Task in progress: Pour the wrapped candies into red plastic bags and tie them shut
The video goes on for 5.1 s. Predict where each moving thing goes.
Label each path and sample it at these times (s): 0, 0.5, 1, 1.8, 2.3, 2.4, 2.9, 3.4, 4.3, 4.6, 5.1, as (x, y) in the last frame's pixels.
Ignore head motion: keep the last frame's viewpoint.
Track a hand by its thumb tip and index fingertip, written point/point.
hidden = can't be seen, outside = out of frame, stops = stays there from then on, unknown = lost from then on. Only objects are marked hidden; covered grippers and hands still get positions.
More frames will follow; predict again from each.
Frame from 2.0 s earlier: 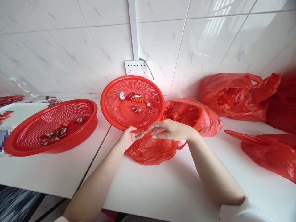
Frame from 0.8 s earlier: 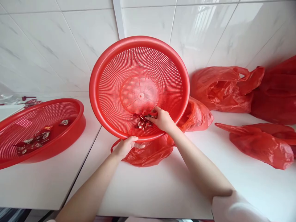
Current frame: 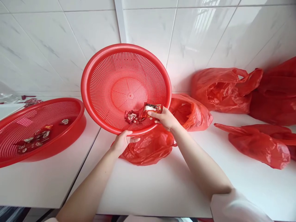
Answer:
red plastic colander: (127, 91) (128, 90) (129, 92) (107, 89) (141, 92) (140, 93) (135, 91) (134, 91) (109, 80) (140, 86) (134, 86)
red and orange snack packet: (152, 110) (149, 114) (149, 118) (144, 143) (144, 143) (144, 143) (144, 143) (144, 143) (144, 143) hidden hidden
red and white wrapped candy: hidden hidden hidden hidden (145, 122) (143, 119) (150, 109) (152, 112) (135, 145) stops
small red and gold wrapped candy: hidden hidden hidden hidden hidden hidden (140, 118) (140, 118) (140, 118) (146, 119) (150, 120)
left hand: (133, 131)/(135, 132) (133, 132)/(137, 131) (133, 132)/(137, 132) (124, 126)/(126, 126) (137, 135)/(140, 130) (137, 135)/(140, 129) (135, 133)/(140, 131) (135, 133)/(139, 130) (125, 128)/(129, 126) (137, 135)/(140, 130) (134, 133)/(136, 133)
right hand: (149, 112)/(150, 110) (147, 119)/(146, 115) (151, 107)/(154, 115) (145, 119)/(151, 123) (147, 125)/(145, 121) (145, 119)/(146, 121) (151, 109)/(151, 107) (148, 111)/(150, 117) (140, 136)/(136, 139) (147, 123)/(144, 115) (149, 123)/(143, 116)

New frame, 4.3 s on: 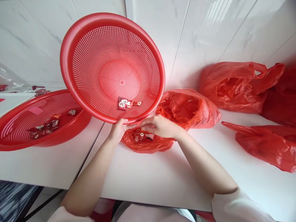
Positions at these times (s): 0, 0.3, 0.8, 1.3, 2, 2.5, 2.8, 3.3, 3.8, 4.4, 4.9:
red plastic colander: (114, 70) (147, 77) (140, 77) (121, 75) (149, 83) (136, 80) (122, 78) (146, 80) (137, 81) (112, 73) (139, 70)
small red and gold wrapped candy: (135, 104) (150, 112) (154, 114) hidden hidden hidden hidden hidden hidden hidden hidden
red candy with white cartoon face: (123, 104) (123, 104) (123, 104) (123, 104) (151, 124) (153, 125) hidden hidden hidden hidden hidden
left hand: (130, 120)/(133, 118) (141, 127)/(144, 123) (138, 125)/(140, 125) (131, 120)/(135, 119) (140, 127)/(145, 122) (134, 123)/(137, 124) (130, 120)/(134, 120) (143, 129)/(147, 122) (136, 125)/(141, 123) (125, 118)/(127, 119) (116, 145)/(118, 125)
right hand: (144, 129)/(140, 131) (151, 117)/(148, 108) (153, 117)/(147, 109) (156, 130)/(154, 131) (152, 135)/(143, 124) (157, 129)/(150, 126) (158, 130)/(150, 128) (147, 124)/(146, 114) unknown

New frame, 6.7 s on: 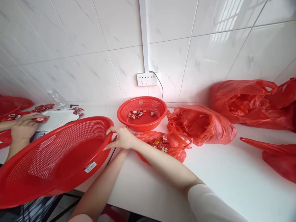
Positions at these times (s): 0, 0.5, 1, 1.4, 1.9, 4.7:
red plastic colander: (58, 159) (82, 133) (83, 128) stops
red plastic bag: (163, 147) (163, 147) (161, 146) (160, 145) (166, 132) (161, 149)
right hand: (105, 149)/(108, 136) (107, 140)/(107, 125) (165, 134)/(162, 125) (191, 140)/(188, 128) (204, 102)/(209, 93) (163, 133)/(155, 129)

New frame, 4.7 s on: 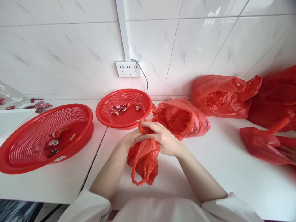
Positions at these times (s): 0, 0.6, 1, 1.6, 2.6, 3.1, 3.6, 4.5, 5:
red plastic bag: (144, 158) (154, 140) (152, 136) (152, 130) (144, 139) (144, 139) (146, 136) (149, 155) (228, 168)
left hand: (148, 127)/(149, 127) (163, 135)/(162, 133) (150, 124)/(161, 124) (148, 118)/(156, 114) (150, 126)/(151, 130) (151, 131)/(154, 129) (137, 121)/(140, 133) (145, 132)/(147, 135) (147, 135)/(147, 137)
right hand: (145, 143)/(138, 139) (158, 125)/(156, 128) (174, 113)/(164, 117) (172, 165)/(169, 166) (153, 129)/(149, 128) (158, 131)/(155, 127) (167, 117)/(179, 126) (148, 148)/(147, 133) (231, 163)/(233, 162)

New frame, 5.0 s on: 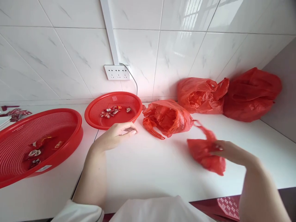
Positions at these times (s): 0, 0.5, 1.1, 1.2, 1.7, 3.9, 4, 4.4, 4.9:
red plastic bag: (207, 154) (243, 132) stops
red plastic bag: hidden (158, 122) (133, 122) (131, 122) (135, 119) (143, 139) (144, 146) (142, 148) (140, 148)
left hand: (137, 132)/(138, 134) (138, 132)/(139, 134) (134, 124)/(134, 112) (132, 122)/(133, 113) (113, 109)/(118, 109) (140, 145)/(148, 140) unknown
right hand: (211, 151)/(213, 150) (155, 130)/(154, 127) (143, 116)/(139, 113) (146, 114)/(143, 113) (158, 114)/(156, 116) (155, 141)/(154, 144) (152, 142)/(152, 146) (154, 141)/(151, 143) (153, 150)/(145, 135)

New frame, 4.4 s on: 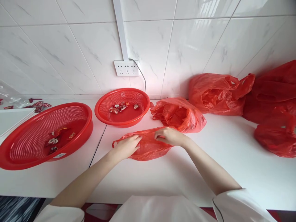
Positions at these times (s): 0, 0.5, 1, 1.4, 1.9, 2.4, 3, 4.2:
red plastic colander: (123, 107) (123, 107) (121, 105) (127, 95) (132, 94) (125, 95) (125, 96) (127, 96)
red candy with round white print: hidden hidden (134, 103) (137, 111) (142, 121) (144, 124) (142, 145) (142, 145)
red and white wrapped candy: hidden hidden hidden hidden (128, 120) (128, 120) (128, 120) (145, 121)
left hand: (137, 147)/(143, 138) (137, 149)/(141, 135) (128, 123)/(130, 120) (131, 129)/(133, 128) (133, 130)/(137, 126) (130, 129)/(133, 124) (130, 129)/(134, 125) (130, 129)/(134, 128)
right hand: (160, 139)/(157, 141) (159, 148)/(151, 132) (150, 134)/(143, 129) (162, 118)/(157, 116) (144, 134)/(140, 119) (145, 127)/(141, 128) (147, 133)/(145, 135) (147, 121)/(146, 123)

